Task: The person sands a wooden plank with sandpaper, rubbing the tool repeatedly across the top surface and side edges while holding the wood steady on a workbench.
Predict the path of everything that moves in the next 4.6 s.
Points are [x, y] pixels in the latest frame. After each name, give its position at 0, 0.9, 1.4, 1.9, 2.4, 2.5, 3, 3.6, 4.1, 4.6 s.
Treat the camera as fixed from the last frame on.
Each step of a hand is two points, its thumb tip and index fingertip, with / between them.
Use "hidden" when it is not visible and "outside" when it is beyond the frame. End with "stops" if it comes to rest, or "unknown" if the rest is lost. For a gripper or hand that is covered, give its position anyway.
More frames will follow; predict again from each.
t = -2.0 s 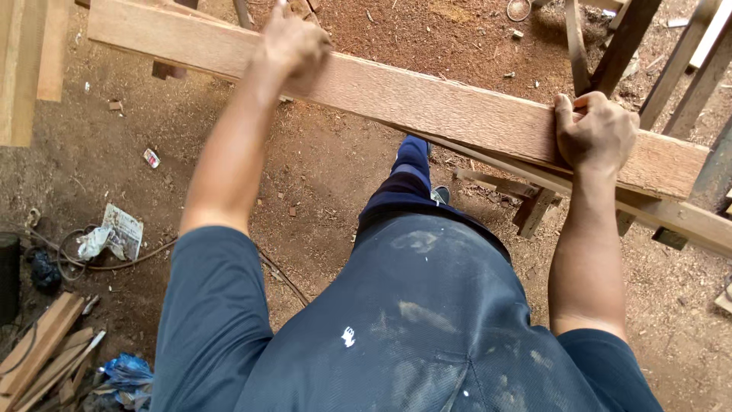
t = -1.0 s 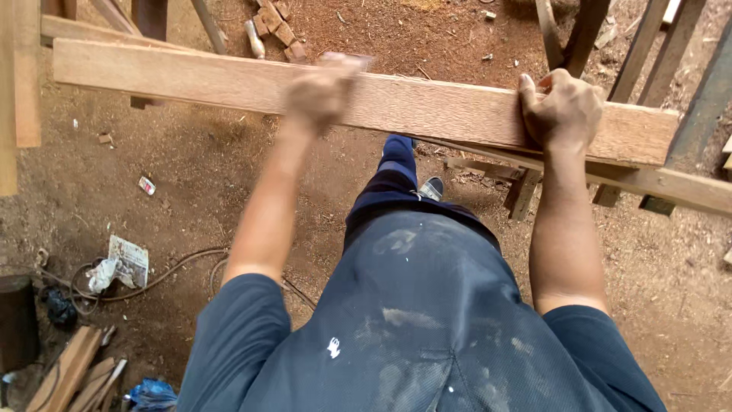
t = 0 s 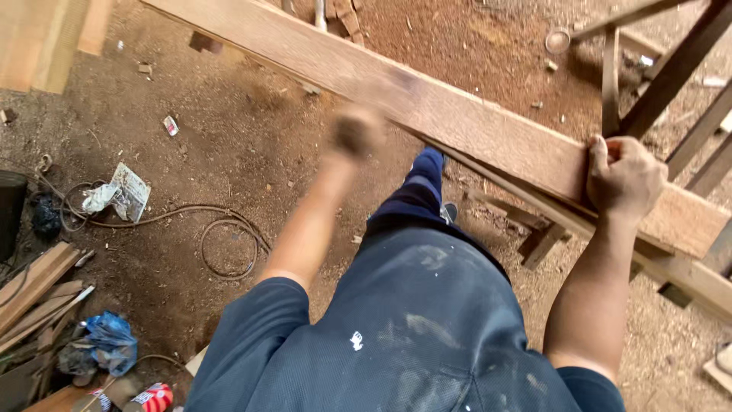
long reddish wooden plank: [429, 109] [435, 98] [445, 94] [462, 92] [445, 81] [445, 81] [402, 70] [383, 53] [377, 48] [386, 44]
folded piece of sandpaper: [395, 82] [515, 143] [504, 124] [571, 159] [562, 137] [567, 135] [558, 126] [529, 90] [456, 65] [471, 66]
left hand: [394, 103]/[407, 89] [483, 151]/[498, 132] [515, 147]/[532, 125] [527, 165]/[573, 125] [429, 151]/[450, 113] [418, 142]/[429, 117] [432, 78]/[439, 39] [418, 58]/[431, 35] [416, 55]/[431, 33] [422, 58]/[435, 40]
right hand: [600, 141]/[604, 153] [602, 139]/[607, 142] [612, 116]/[610, 127] [614, 138]/[618, 130] [549, 142]/[581, 129] [544, 144]/[586, 125] [524, 112]/[522, 97] [521, 96]/[519, 87] [494, 81]/[490, 77] [491, 91]/[485, 88]

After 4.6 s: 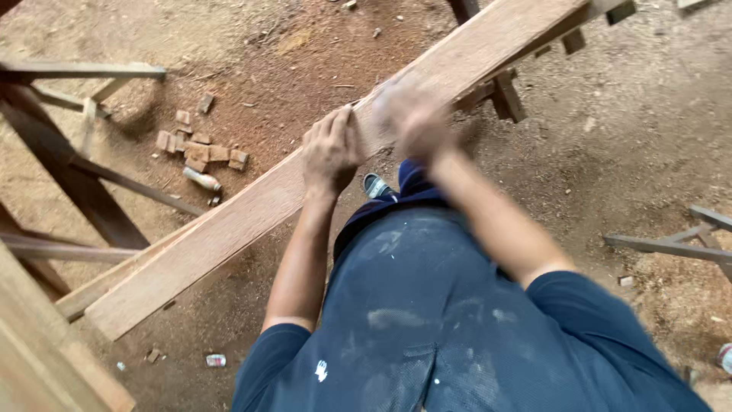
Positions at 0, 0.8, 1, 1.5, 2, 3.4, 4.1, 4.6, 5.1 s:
long reddish wooden plank: [326, 152] [334, 148] [339, 140] [337, 149] [335, 153] [345, 161] [350, 148] [349, 157] [348, 157]
folded piece of sandpaper: [389, 101] [511, 36] [390, 131] [444, 74] [503, 23] [422, 107] [436, 98] [509, 63] [474, 65]
left hand: [351, 128]/[346, 108] [383, 164]/[359, 102] [380, 160]/[359, 99] [380, 165]/[360, 104] [388, 168]/[364, 105] [415, 155]/[392, 82] [421, 158]/[399, 83] [421, 162]/[394, 85] [422, 162]/[407, 93]
right hand: [421, 101]/[412, 99] [498, 56]/[483, 44] [418, 127]/[406, 110] [461, 83]/[442, 71] [494, 46]/[470, 47] [461, 80]/[448, 78] [472, 87]/[459, 80] [494, 74]/[475, 78] [504, 57]/[484, 51]

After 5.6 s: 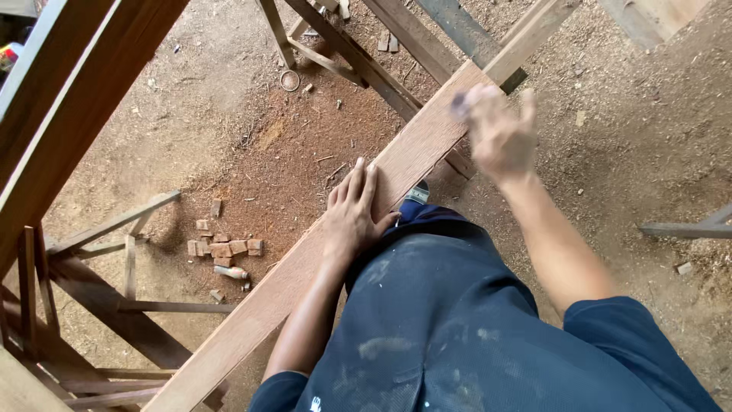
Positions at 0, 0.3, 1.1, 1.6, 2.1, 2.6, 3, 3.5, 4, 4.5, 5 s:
long reddish wooden plank: [315, 250] [315, 244] [312, 241] [318, 247] [318, 252] [319, 238] [317, 237] [313, 235] [318, 234] [317, 238] [321, 211]
folded piece of sandpaper: [463, 104] [461, 103] [397, 172] [441, 88] [409, 130] [432, 66] [425, 60] [451, 62] [426, 78] [442, 109] [460, 66]
left hand: [399, 215]/[369, 164] [400, 212]/[366, 159] [409, 197]/[383, 146] [414, 196]/[366, 145] [412, 192]/[368, 143] [408, 190]/[370, 142] [408, 189]/[371, 140] [410, 185]/[373, 135] [407, 185]/[373, 135] [408, 181]/[372, 132] [415, 198]/[392, 152]
right hand: [460, 112]/[442, 113] [465, 116]/[451, 110] [423, 166]/[412, 141] [429, 113]/[429, 94] [442, 97]/[431, 90] [435, 77]/[439, 59] [432, 69]/[438, 56] [455, 75]/[458, 58] [430, 83]/[432, 63] [444, 104]/[444, 81] [452, 109]/[446, 94]

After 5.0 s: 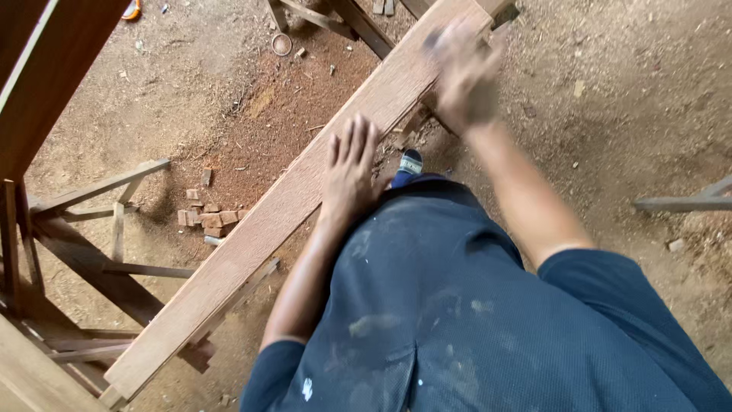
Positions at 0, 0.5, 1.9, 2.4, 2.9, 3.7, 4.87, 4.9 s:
long reddish wooden plank: [297, 189] [278, 190] [273, 195] [264, 207] [261, 204] stops
folded piece of sandpaper: [437, 41] [369, 100] [336, 137] [320, 175] [330, 153] [389, 99] [323, 149] [332, 136]
left hand: [393, 177]/[369, 130] [336, 177]/[286, 134] [258, 142]/[253, 137] [288, 141]/[278, 130] [276, 142]/[271, 130] [310, 144]/[287, 133] [335, 163]/[298, 127] [334, 166]/[298, 128]
right hand: [429, 85]/[423, 70] [380, 90]/[372, 86] [345, 137]/[342, 128] [342, 152]/[330, 159] [343, 156]/[334, 143] [392, 104]/[395, 100] [330, 153]/[334, 157] [340, 136]/[343, 140]

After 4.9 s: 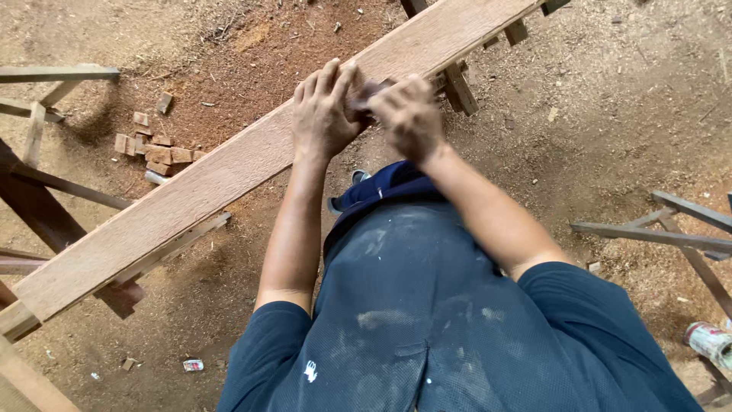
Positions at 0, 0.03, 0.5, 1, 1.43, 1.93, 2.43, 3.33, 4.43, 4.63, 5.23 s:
long reddish wooden plank: [274, 140] [276, 138] [272, 139] [280, 139] [293, 135] [311, 129] [359, 99] [323, 136] [332, 135] [330, 131] [323, 128]
folded piece of sandpaper: [371, 96] [385, 84] [357, 103] [355, 98] [439, 26] outside outside hidden [478, 57] outside [436, 77]
left hand: [373, 116]/[349, 63] [371, 119]/[349, 65] [355, 114]/[345, 63] [365, 105]/[336, 55] [367, 130]/[338, 65] [375, 130]/[342, 66] [365, 102]/[339, 87] [393, 84]/[372, 65] [430, 109]/[397, 61] [465, 138]/[455, 93] [396, 75]/[365, 56]
right hand: [379, 103]/[377, 109] [395, 87]/[393, 93] [367, 107]/[365, 111] [370, 91]/[371, 96] [462, 3]/[467, 10] unknown

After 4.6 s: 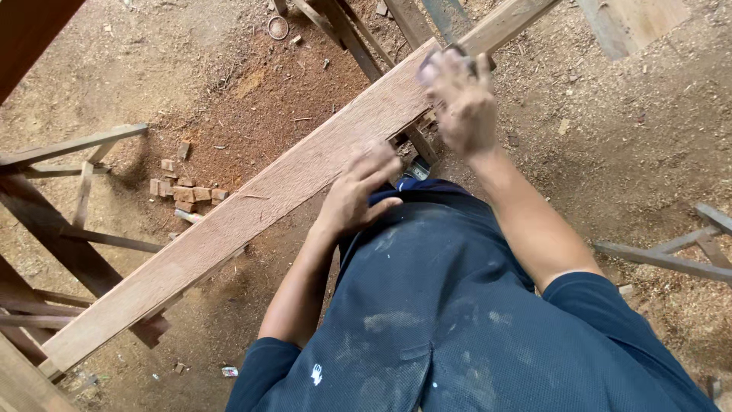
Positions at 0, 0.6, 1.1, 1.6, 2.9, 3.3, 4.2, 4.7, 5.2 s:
long reddish wooden plank: [257, 200] [257, 194] [254, 190] [261, 172] [254, 198] [227, 210] [242, 197] stops
folded piece of sandpaper: [440, 64] [360, 138] [432, 70] [368, 110] [346, 162] [398, 150] [410, 131] [392, 122] [400, 118]
left hand: [392, 194]/[380, 151] [325, 137]/[298, 121] [320, 134]/[295, 118] [332, 110]/[308, 90] [351, 181]/[338, 144] [394, 161]/[390, 134] [403, 145]/[404, 117] [393, 138]/[380, 113] [401, 134]/[387, 104]
right hand: [416, 93]/[410, 90] [379, 134]/[370, 121] [401, 102]/[407, 79] [389, 108]/[383, 111] [394, 105]/[408, 98] [400, 104]/[411, 84] [428, 55]/[419, 64] [415, 63]/[415, 72] [402, 68]/[426, 87]

